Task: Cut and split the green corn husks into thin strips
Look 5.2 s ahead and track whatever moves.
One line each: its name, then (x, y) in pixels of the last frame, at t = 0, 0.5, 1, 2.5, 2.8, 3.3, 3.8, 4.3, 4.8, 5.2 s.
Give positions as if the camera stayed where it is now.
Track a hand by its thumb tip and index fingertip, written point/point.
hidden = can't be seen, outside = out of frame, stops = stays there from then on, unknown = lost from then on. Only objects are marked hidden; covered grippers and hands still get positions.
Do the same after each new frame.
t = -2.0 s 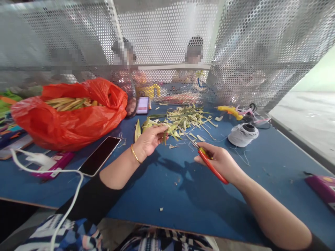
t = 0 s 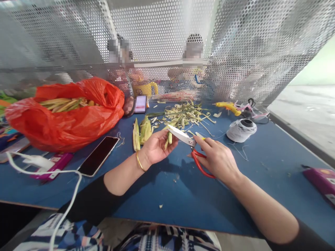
red and yellow handled scissors: (194, 146) (206, 140) (196, 155) (200, 148) (200, 153) (200, 154) (199, 149) (190, 155) (208, 160) (208, 160)
small corn husk piece: (169, 137) (172, 132) (167, 128) (170, 131) (172, 138) (172, 141) (172, 139) (177, 137) (178, 142) (178, 143)
left hand: (169, 131)/(173, 129) (168, 126)/(167, 127) (167, 122)/(161, 122) (175, 130)/(173, 132) (177, 135)/(176, 139) (177, 138)/(177, 142) (176, 137)/(174, 135) (180, 136)/(173, 133) (183, 139)/(177, 142) (182, 136)/(176, 141)
right hand: (190, 152)/(192, 139) (197, 146)/(193, 139) (189, 161)/(185, 158) (194, 157)/(193, 155) (193, 162)/(192, 159) (190, 161)/(195, 163) (197, 155)/(200, 147) (181, 147)/(181, 147) (176, 147)/(181, 155) (175, 146)/(181, 155)

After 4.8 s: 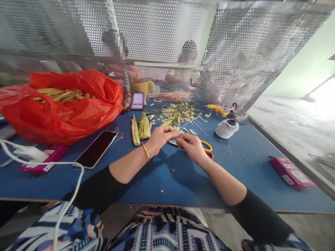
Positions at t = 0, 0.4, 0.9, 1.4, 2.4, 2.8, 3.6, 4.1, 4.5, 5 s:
small corn husk piece: (177, 135) (178, 136) (180, 135) (177, 139) (170, 143) hidden hidden hidden hidden hidden
long green corn husk: (166, 124) (166, 124) (166, 124) (166, 124) (166, 124) (166, 124) (164, 124) (176, 126) (188, 128) (184, 130)
left hand: (182, 133)/(177, 135) (181, 130)/(176, 134) (184, 133)/(182, 135) (183, 133)/(179, 135) (155, 106)/(159, 117) (160, 118)/(157, 121) (156, 130)/(157, 130) unknown
right hand: (176, 139)/(180, 147) (175, 138)/(180, 147) (178, 136)/(182, 147) (176, 140)/(181, 149) (174, 152)/(179, 157) (186, 115)/(189, 119) (186, 145)/(183, 145) (191, 125)/(190, 129) (197, 121)/(197, 126) (193, 129)/(192, 134)

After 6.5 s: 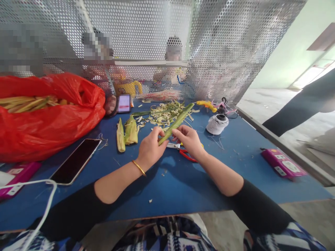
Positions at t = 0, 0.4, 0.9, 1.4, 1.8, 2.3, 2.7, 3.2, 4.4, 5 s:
long green corn husk: (176, 123) (174, 127) (172, 129) (173, 130) (173, 130) (164, 134) (162, 138) (163, 141) (157, 133) (160, 134)
left hand: (166, 142)/(162, 137) (172, 141)/(167, 139) (177, 143)/(166, 141) (178, 145)/(166, 142) (177, 143)/(167, 141) (167, 135)/(165, 137) (163, 137)/(163, 139) (168, 137)/(163, 139) (159, 128)/(154, 131) (165, 129)/(158, 134)
right hand: (172, 128)/(177, 135) (172, 131)/(177, 135) (175, 138)/(174, 138) (175, 131)/(176, 136) (174, 136)/(175, 137) (170, 140)/(174, 145) (174, 134)/(171, 136) (168, 142)/(168, 143) (170, 147)/(165, 139) (170, 143)/(169, 141)

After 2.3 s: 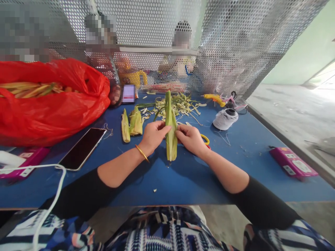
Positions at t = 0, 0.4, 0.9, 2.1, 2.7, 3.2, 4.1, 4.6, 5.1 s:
long green corn husk: (171, 127) (169, 130) (171, 134) (163, 125) (167, 126) (166, 127) (153, 117) (169, 125) (169, 127)
wide green corn husk leaf: hidden hidden hidden hidden hidden hidden (180, 125) (175, 136) (175, 137)
left hand: (173, 127)/(172, 130) (169, 129)/(169, 131) (175, 130)/(170, 131) (166, 120)/(160, 123) (172, 122)/(164, 126) (182, 134)/(176, 131) (157, 120)/(156, 119) (171, 130)/(172, 129) (172, 130)/(172, 129)
right hand: (177, 133)/(180, 139) (181, 127)/(177, 129) (175, 135)/(174, 136) (176, 140)/(171, 131) (176, 136)/(175, 135) (173, 133)/(179, 139) (182, 126)/(182, 124) (178, 132)/(180, 135) (177, 130)/(176, 123)

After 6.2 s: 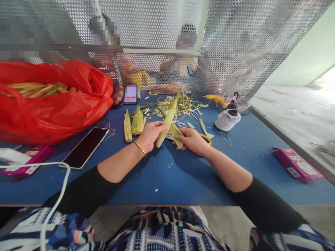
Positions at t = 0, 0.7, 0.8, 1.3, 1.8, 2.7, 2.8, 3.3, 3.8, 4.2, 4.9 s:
red and yellow handled scissors: (195, 141) (195, 141) (195, 141) (195, 141) (195, 141) (189, 141) (188, 140) (200, 127) (200, 128) (198, 128) (198, 128)
long green corn husk: (168, 121) (135, 118) stops
wide green corn husk leaf: (176, 135) (181, 118) (179, 116) (176, 112) (174, 116) (162, 109) (164, 111) (163, 111) (169, 115) stops
left hand: (170, 125)/(169, 124) (176, 120)/(175, 123) (183, 123)/(183, 125) (174, 119)/(174, 119) (167, 118)/(170, 122) (158, 114)/(160, 119) (158, 114)/(160, 118) (162, 113)/(164, 118) (166, 119)/(166, 124) stops
right hand: (174, 135)/(175, 137) (183, 124)/(184, 129) (181, 126)/(183, 131) (180, 109)/(186, 115) (179, 114)/(180, 117) (198, 146)/(189, 135) (196, 144)/(186, 133) (194, 130)/(187, 132) (189, 128)/(188, 134) (190, 127)/(187, 133) (190, 126)/(186, 132)

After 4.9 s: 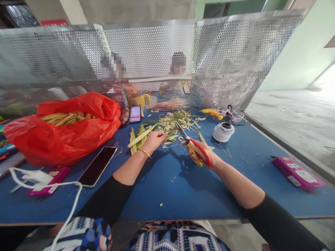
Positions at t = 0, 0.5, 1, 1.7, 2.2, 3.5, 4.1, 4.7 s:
red and yellow handled scissors: (191, 144) (191, 146) (201, 147) stops
wide green corn husk leaf: (169, 132) (167, 131) (164, 136) (171, 138) (168, 134) (173, 129) (179, 137) (173, 138)
left hand: (167, 136)/(167, 141) (165, 134)/(165, 136) (164, 127)/(160, 131) (168, 130)/(163, 135) (165, 128)/(162, 131) (167, 134)/(166, 137) (165, 132)/(166, 132) (174, 136)/(171, 140)
right hand: (186, 142)/(184, 146) (183, 145)/(187, 146) (171, 142)/(173, 141) (182, 130)/(182, 136) (174, 136)/(175, 140) (175, 131)/(178, 133) (185, 130)/(186, 131) (178, 136)/(179, 131)

